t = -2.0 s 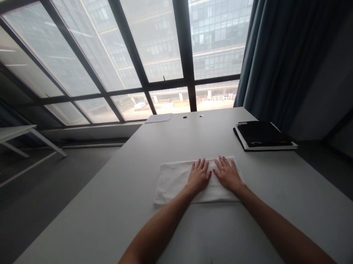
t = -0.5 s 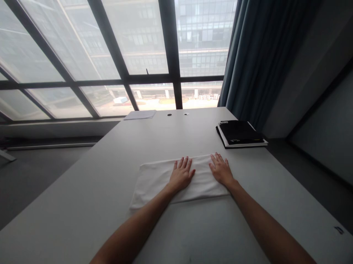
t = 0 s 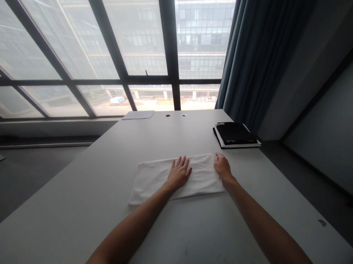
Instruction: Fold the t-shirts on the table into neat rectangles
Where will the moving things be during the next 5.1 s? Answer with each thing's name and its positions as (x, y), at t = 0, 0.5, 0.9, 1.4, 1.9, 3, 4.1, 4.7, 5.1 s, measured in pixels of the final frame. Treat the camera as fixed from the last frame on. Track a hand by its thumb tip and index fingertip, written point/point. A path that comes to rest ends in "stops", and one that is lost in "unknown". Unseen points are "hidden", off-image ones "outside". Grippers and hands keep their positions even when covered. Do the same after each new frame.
white t-shirt: (178, 179) (178, 178) (177, 177) (170, 180) (165, 180) (154, 184) (154, 182) (157, 181) (160, 183)
left hand: (191, 168)/(189, 159) (191, 168)/(189, 159) (194, 167)/(195, 159) (190, 162)/(184, 154) (187, 163)/(191, 157) (146, 175)/(147, 161) (145, 193)/(145, 179) (156, 171)/(155, 161) (157, 171)/(156, 161)
right hand: (215, 159)/(214, 154) (211, 164)/(215, 167) (209, 167)/(209, 166) (190, 177)/(186, 175) (196, 189)/(194, 189) (166, 178)/(164, 170) (161, 192)/(158, 180) (159, 192)/(158, 179) (164, 172)/(165, 162)

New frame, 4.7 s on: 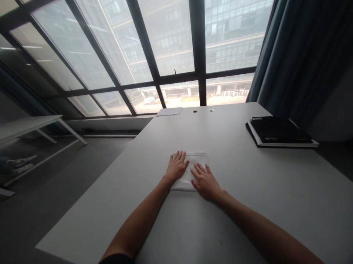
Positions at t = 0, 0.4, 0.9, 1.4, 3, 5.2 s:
white t-shirt: (189, 171) (191, 173) (189, 171) (189, 169) (214, 175) (239, 180)
left hand: (188, 161)/(186, 153) (188, 162)/(187, 152) (188, 161)/(186, 152) (187, 160)/(185, 151) (213, 164)/(212, 153) (252, 165)/(253, 155)
right hand: (192, 180)/(190, 169) (195, 164)/(195, 154) (192, 169)/(191, 158) (194, 170)/(197, 160) (224, 172)/(226, 166) (251, 164)/(247, 161)

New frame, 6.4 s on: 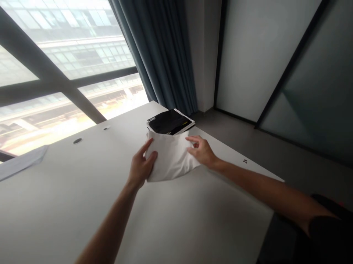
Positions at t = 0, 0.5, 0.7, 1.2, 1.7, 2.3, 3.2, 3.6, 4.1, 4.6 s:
white t-shirt: (170, 155) (170, 122) (169, 121) (163, 121) (166, 122) (166, 122) (166, 122) (166, 122) (166, 121) (141, 142)
black printed t-shirt: (170, 122) (170, 122) (170, 122) (170, 122) (170, 122) (170, 122) (170, 122) (170, 122) (172, 132) (146, 157)
white t-shirt: (185, 129) (185, 129) (185, 129) (185, 129) (185, 129) (185, 129) (185, 129) (185, 129) (178, 134) (154, 161)
plain black t-shirt: (175, 139) (175, 139) (175, 139) (175, 139) (175, 139) (175, 139) (175, 139) (175, 139) (176, 137) (151, 165)
left hand: (158, 151)/(152, 140) (163, 126)/(152, 117) (160, 126)/(151, 114) (146, 137)/(140, 129) (145, 187)/(143, 177) (146, 188)/(146, 176) (149, 179)/(145, 170) (168, 143)/(160, 141) (163, 143)/(161, 140) (131, 167)/(132, 163)
right hand: (188, 148)/(185, 138) (181, 113)/(178, 108) (181, 113)/(178, 109) (178, 120)/(174, 117) (148, 183)/(147, 173) (148, 187)/(146, 176) (163, 154)/(160, 152) (177, 140)/(177, 134) (170, 143)/(166, 143) (145, 207)/(140, 211)

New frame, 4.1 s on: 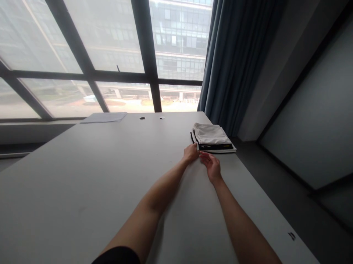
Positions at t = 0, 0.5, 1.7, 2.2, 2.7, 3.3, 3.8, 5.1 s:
white t-shirt: (211, 134) (186, 142) (111, 173) (12, 159) (4, 169) outside (30, 178) (21, 188)
black printed t-shirt: (215, 147) (186, 156) (124, 176) (124, 176) (124, 176) (124, 176) (124, 176) hidden
white t-shirt: (217, 151) (188, 163) (125, 203) stops
plain black t-shirt: (215, 153) (185, 165) (108, 208) stops
left hand: (199, 151)/(198, 147) (169, 156)/(170, 153) (110, 177)/(113, 173) outside unknown
right hand: (209, 155)/(204, 153) (167, 198)/(162, 198) (161, 195)/(161, 198) stops

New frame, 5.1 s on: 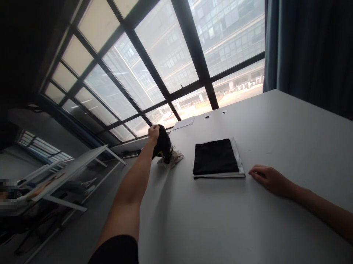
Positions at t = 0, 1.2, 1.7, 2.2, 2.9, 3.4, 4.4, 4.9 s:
black t-shirt: (215, 157) (160, 136) (170, 157) (169, 160) (170, 156) (175, 162) stops
white t-shirt: (222, 175) (222, 175) (222, 175) (222, 175) (222, 175) (218, 157) (170, 151) (161, 145)

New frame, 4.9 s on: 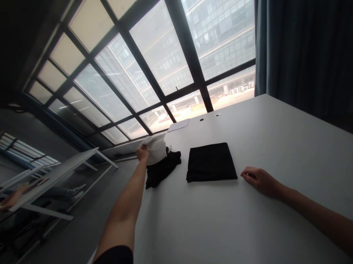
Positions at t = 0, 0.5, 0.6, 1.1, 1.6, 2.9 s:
white t-shirt: (155, 148) (156, 153) (153, 157) stops
plain black t-shirt: (211, 163) (211, 163) (211, 163) (205, 162) hidden (157, 159)
left hand: (150, 144)/(148, 144) (169, 162)/(162, 156) (184, 162)/(181, 153) (194, 148)/(197, 153) unknown
right hand: (243, 175)/(242, 179) (243, 175)/(241, 179) (243, 175)/(242, 179) (244, 175)/(242, 178) (244, 176)/(242, 179) (245, 173)/(242, 166)

